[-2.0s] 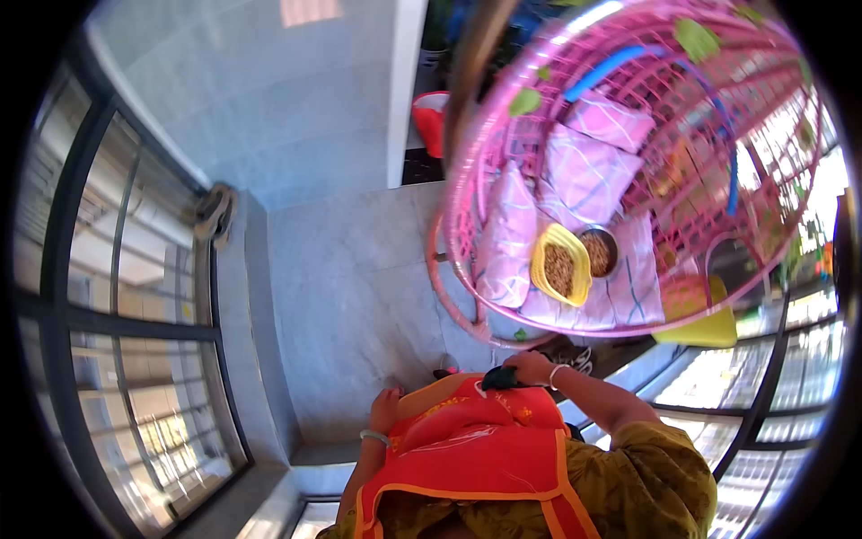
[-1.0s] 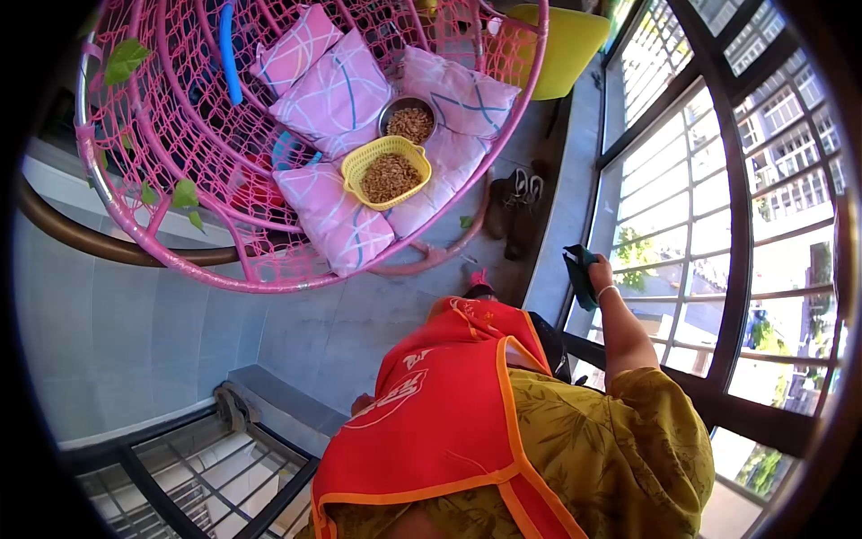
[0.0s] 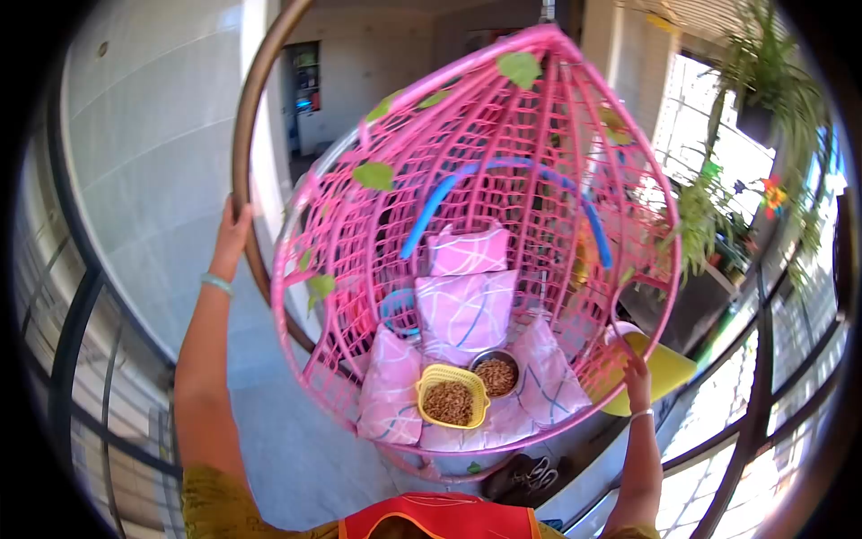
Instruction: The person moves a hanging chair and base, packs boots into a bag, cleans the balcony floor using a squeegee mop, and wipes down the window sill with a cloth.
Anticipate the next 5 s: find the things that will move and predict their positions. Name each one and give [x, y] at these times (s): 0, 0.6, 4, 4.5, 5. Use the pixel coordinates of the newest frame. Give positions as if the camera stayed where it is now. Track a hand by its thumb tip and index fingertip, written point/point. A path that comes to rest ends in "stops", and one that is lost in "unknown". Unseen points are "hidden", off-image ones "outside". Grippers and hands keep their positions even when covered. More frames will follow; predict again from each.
pink woven hanging chair: [478, 256] [486, 249] hidden [429, 292] [419, 299]
curved chair stand with ring base: [245, 222] [241, 198] hidden [296, 273] [294, 278]
right hand: [628, 367]/[628, 356] [657, 187]/[659, 162] unknown

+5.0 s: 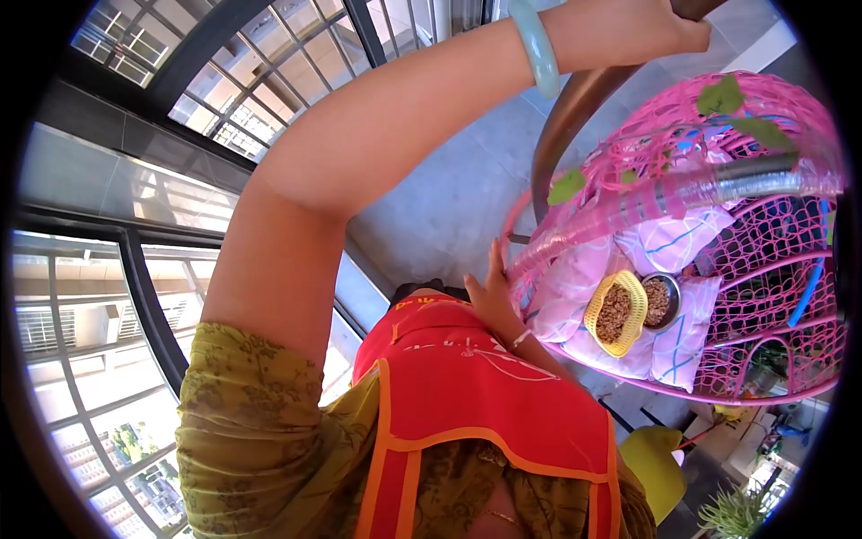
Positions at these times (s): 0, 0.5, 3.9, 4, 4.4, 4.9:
pink woven hanging chair: [680, 243] [684, 175] hidden [695, 189] [696, 207] [716, 299]
curved chair stand with ring base: [555, 135] [585, 187] hidden [590, 69] [596, 92] [620, 68]
left hand: [710, 22]/outside [662, 65]/[663, 16] unknown
right hand: [468, 277]/[496, 241] [506, 242]/[549, 232] unknown

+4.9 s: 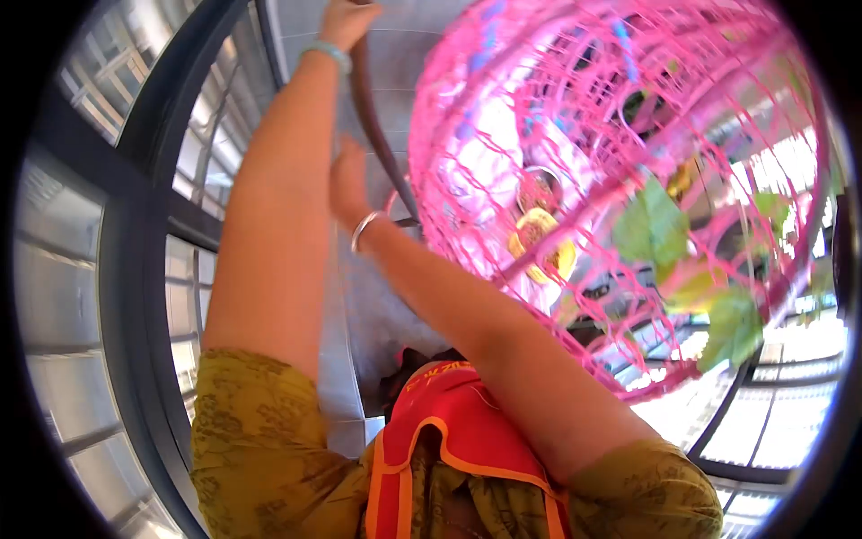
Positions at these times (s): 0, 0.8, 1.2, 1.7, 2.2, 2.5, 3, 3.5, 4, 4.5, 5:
pink woven hanging chair: [613, 189] [622, 247] [637, 243] [644, 206] [546, 126] [533, 127] [527, 141] [561, 148] [589, 188] [594, 200] [590, 216]
curved chair stand with ring base: [370, 128] [375, 99] [346, 56] [343, 117] [343, 117] [343, 117] [343, 117] [343, 117] [343, 117] [344, 127] [344, 134]
left hand: [381, 10]/[371, 8] [368, 6]/[338, 9] [360, 96]/[332, 88] [433, 335]/[423, 317] [418, 325]/[413, 324] [407, 298]/[402, 299] [416, 296]/[412, 294] [428, 314]/[421, 307] [386, 315]/[380, 314] [355, 19]/[336, 19] [348, 25]/[335, 28]
right hand: [313, 158]/[338, 138] [612, 400]/[659, 370] [585, 390]/[616, 354] [544, 384]/[564, 325] [603, 289]/[598, 274] [588, 282]/[580, 270] [466, 345]/[459, 335] [435, 377]/[420, 359] [436, 410]/[431, 371] [452, 386]/[460, 360] [461, 397]/[472, 374]

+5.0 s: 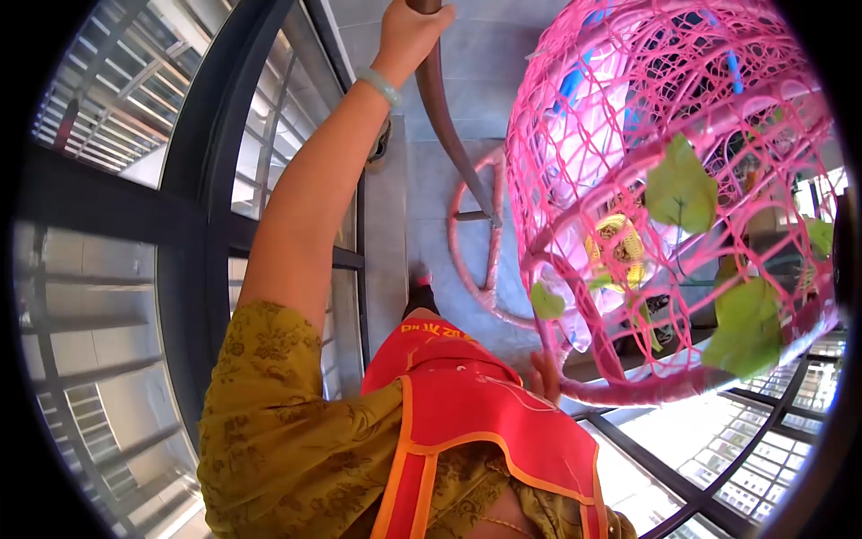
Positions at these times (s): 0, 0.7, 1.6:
pink woven hanging chair: [673, 202] [611, 88] [579, 58]
curved chair stand with ring base: [438, 115] [445, 43] [485, 21]
left hand: [457, 9]/[441, 11] [455, 10]/outside outside
right hand: [535, 378]/[547, 358] [414, 93]/[431, 62] [411, 50]/[427, 31]

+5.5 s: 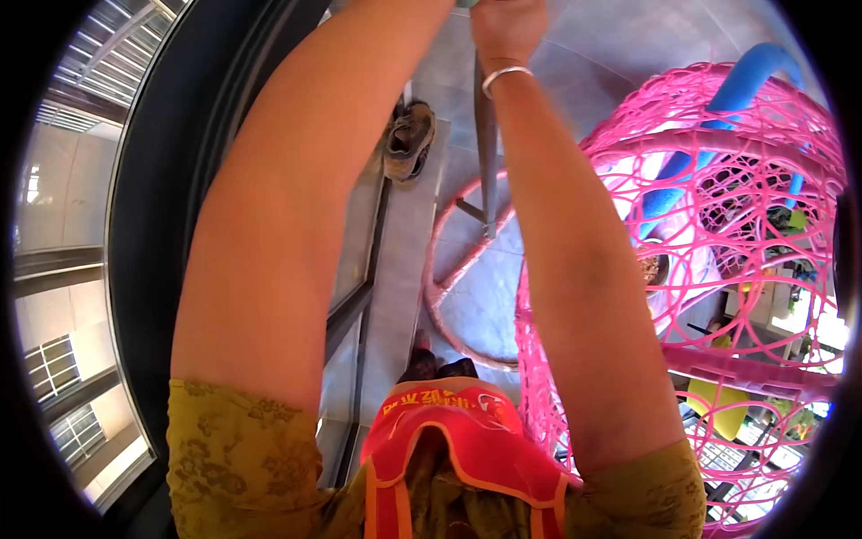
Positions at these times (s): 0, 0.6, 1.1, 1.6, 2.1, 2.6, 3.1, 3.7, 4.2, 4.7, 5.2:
pink woven hanging chair: hidden [711, 363] hidden [675, 450] [628, 364] [621, 287] [660, 266] stops
curved chair stand with ring base: hidden [513, 99] [573, 268] stops

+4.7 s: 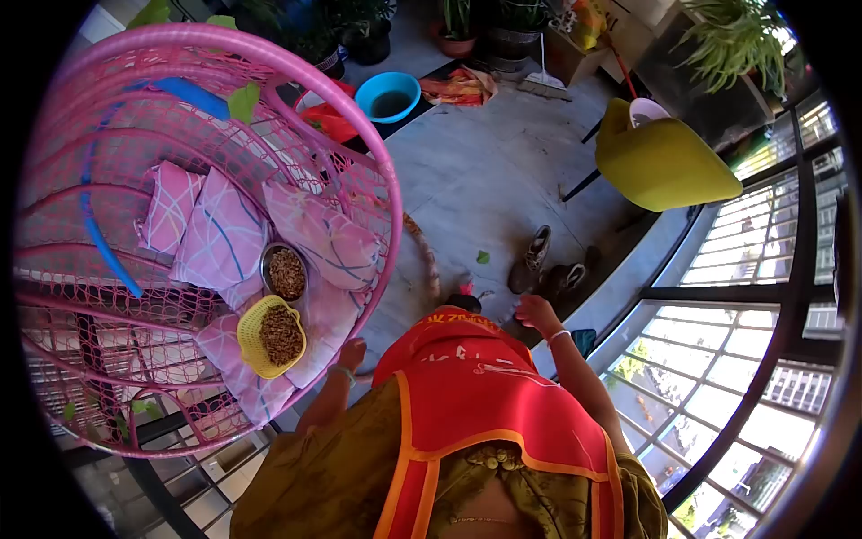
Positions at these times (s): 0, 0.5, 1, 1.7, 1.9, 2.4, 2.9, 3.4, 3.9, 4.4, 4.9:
brown lace-up boot: [562, 282] [562, 282] [547, 309] [546, 290] [549, 286] [553, 296] [577, 290] [577, 207] [552, 157] [464, 170] [356, 133]
brown lace-up boot: [529, 260] [529, 260] [529, 260] [529, 260] [529, 260] [533, 273] [574, 242] [599, 139] [563, 76] [429, 81] [356, 122]
left hand: [365, 349]/[363, 351] [392, 319]/[390, 315] [389, 346]/[387, 353] [406, 337]/[403, 342] [415, 332]/[413, 341] [431, 310]/[430, 318] [488, 256]/[485, 253] [529, 117]/[533, 127] [488, 92]/[481, 99] [423, 134]/[414, 142] [353, 102]/[321, 103]
right hand: [521, 306]/[516, 303] [567, 319]/[567, 318] [566, 272]/[570, 277] [551, 246]/[553, 254] [545, 232]/[549, 250] [554, 261]/[557, 263] [609, 240]/[610, 231] [659, 147]/[642, 139] [602, 69]/[585, 65] [448, 43]/[441, 54] [343, 81]/[345, 88]

